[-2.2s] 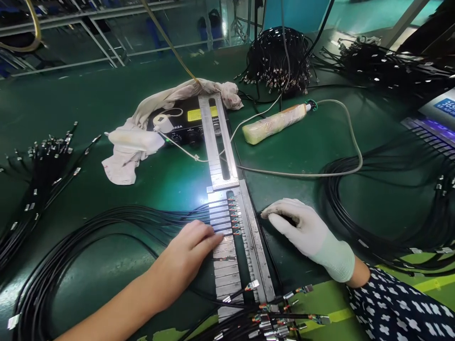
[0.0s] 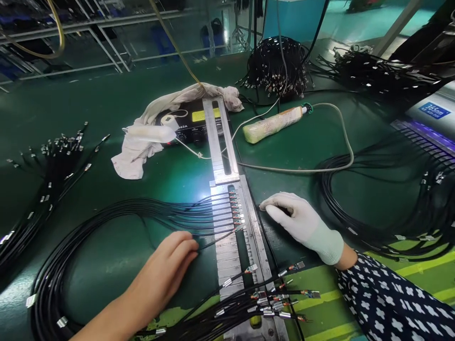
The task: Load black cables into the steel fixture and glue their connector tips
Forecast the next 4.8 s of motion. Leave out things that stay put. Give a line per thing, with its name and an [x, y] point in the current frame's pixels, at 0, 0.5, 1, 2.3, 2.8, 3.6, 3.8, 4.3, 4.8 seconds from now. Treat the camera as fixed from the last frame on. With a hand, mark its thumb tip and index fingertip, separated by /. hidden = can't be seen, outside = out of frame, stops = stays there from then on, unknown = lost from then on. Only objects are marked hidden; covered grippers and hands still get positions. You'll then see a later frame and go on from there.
black cable with connector: [210, 244] [216, 238] [223, 236] hidden hidden hidden hidden hidden hidden
black cable with connector: hidden hidden hidden [163, 297] [133, 308] [125, 313] [124, 302] [137, 270] [141, 272]
left hand: [193, 255]/[201, 250] [193, 252]/[210, 239] [193, 248]/[221, 237] [128, 313]/[142, 306] [224, 259]/[227, 242] [211, 268]/[215, 262] [207, 264]/[218, 260] [204, 253]/[224, 244] [198, 257]/[220, 246]
right hand: [268, 207]/[261, 211] [266, 208]/[262, 212] [265, 207]/[261, 211] [266, 208]/[261, 211] [266, 212]/[259, 211] [263, 221]/[257, 212] [269, 213]/[263, 208] stops

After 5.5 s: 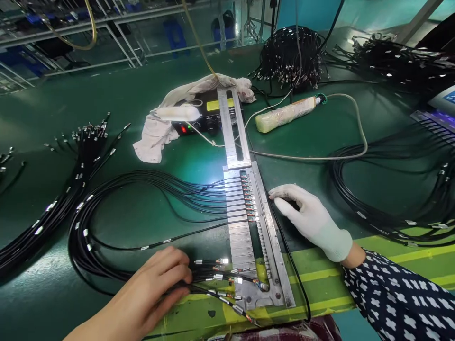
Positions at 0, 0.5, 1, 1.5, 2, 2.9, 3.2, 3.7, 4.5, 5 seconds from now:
black cable with connector: [200, 262] [237, 244] [227, 243] [234, 228] [237, 227] [216, 231] [216, 231] hidden hidden hidden
black cable with connector: hidden hidden hidden hidden hidden [201, 263] [199, 261] [238, 233] [244, 232] [243, 232]
left hand: [186, 285]/[188, 288] [235, 250]/[242, 244] [207, 254]/[213, 243] [227, 231]/[233, 229] [219, 235]/[238, 228] [184, 263]/[186, 272] [181, 270]/[187, 262] [221, 240]/[237, 235] [225, 243]/[243, 234] [222, 243]/[240, 233]
right hand: [277, 200]/[271, 200] [278, 200]/[271, 200] [277, 199]/[271, 200] [277, 198]/[271, 200] [277, 197]/[271, 200] [279, 211]/[272, 214] stops

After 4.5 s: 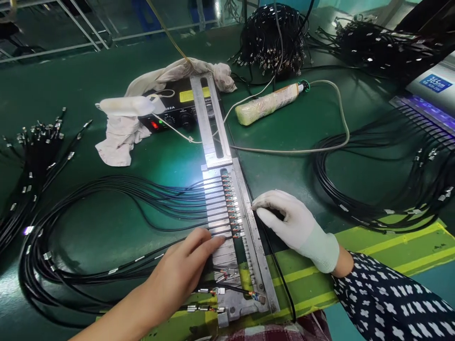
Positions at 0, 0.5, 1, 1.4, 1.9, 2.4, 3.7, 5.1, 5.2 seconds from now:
slotted steel fixture: [225, 193] [225, 193] [225, 193] [225, 193] [225, 193] [225, 194] [221, 179] stops
black cable with connector: hidden hidden [216, 249] [229, 245] [230, 244] [220, 248] hidden hidden hidden
black cable with connector: hidden hidden hidden hidden hidden hidden [170, 265] [180, 236] [180, 236]
black cable with connector: hidden hidden hidden hidden hidden hidden [167, 280] [154, 282] [127, 265]
left hand: [205, 252]/[225, 240] [201, 253]/[222, 239] [195, 259]/[208, 253] [207, 262]/[225, 246] [207, 262]/[227, 247] [196, 273]/[216, 255] [132, 297]/[139, 278] [125, 302]/[137, 291] [109, 289]/[117, 278]
right hand: [260, 210]/[254, 212] [259, 210]/[255, 212] [260, 212]/[254, 215] [260, 211]/[255, 215] [260, 210]/[255, 214] [243, 221]/[237, 211] [255, 197]/[248, 195] [260, 204]/[253, 201] [259, 204]/[253, 202]

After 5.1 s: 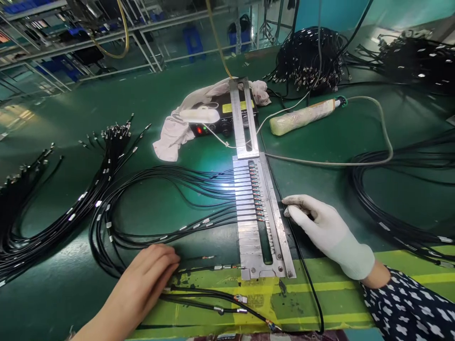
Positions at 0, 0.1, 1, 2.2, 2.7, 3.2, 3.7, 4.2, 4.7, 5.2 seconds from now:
black cable with connector: [191, 259] [176, 237] [246, 225] [224, 231] hidden hidden hidden hidden hidden hidden
black cable with connector: [206, 269] [206, 269] [206, 269] [227, 263] [232, 237] [252, 230] [234, 233] hidden hidden hidden
black cable with connector: [210, 295] [210, 295] [210, 295] [210, 295] [210, 295] [210, 295] [239, 280] [249, 238] stops
left hand: [170, 268]/[178, 262] [164, 251]/[169, 245] [226, 233]/[243, 227] [216, 260]/[229, 258] [220, 248]/[229, 241] [237, 241]/[251, 233] [230, 264]/[242, 251] [229, 243]/[247, 237] [231, 243]/[250, 235] [226, 251]/[247, 238]
right hand: [290, 207]/[282, 204] [290, 207]/[282, 204] [290, 204]/[281, 203] [290, 210]/[282, 209] [290, 208]/[282, 208] [289, 208]/[282, 207] [292, 215]/[284, 213] [293, 216]/[285, 215] [292, 214]/[284, 213] [293, 213]/[284, 213]

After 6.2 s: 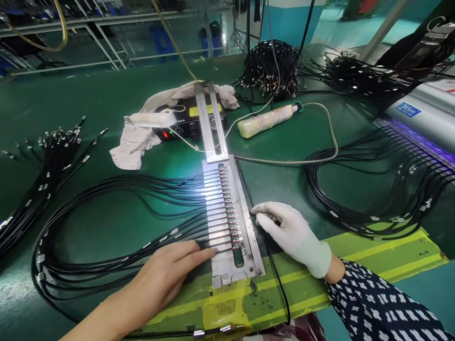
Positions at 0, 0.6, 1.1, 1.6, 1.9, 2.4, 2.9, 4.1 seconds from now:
black cable with connector: [220, 251] [222, 248] [220, 251] [201, 257] [201, 257] hidden hidden hidden
black cable with connector: [188, 332] [188, 332] [188, 332] [143, 331] [184, 322] [197, 299] [209, 265] [219, 258]
left hand: [185, 263]/[217, 252] [184, 252]/[218, 249] [188, 275]/[214, 256] [226, 337]/[225, 320] [170, 337]/[183, 332] [169, 315]/[181, 307] [201, 272]/[207, 270] [188, 276]/[214, 261]
right hand: [261, 215]/[252, 216] [260, 215]/[253, 216] [260, 215]/[253, 216] [260, 216]/[252, 217] [260, 216]/[253, 217] [218, 305]/[230, 294] [248, 250]/[244, 212] [260, 211]/[255, 209]

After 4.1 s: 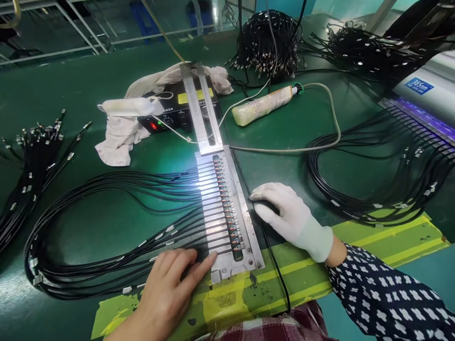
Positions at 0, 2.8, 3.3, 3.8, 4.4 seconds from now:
glue syringe with green clip: [295, 90] [291, 149] [285, 144] [374, 130] [316, 149]
tape-wrapped syringe sleeve: [262, 106] hidden hidden [243, 132] [268, 93]

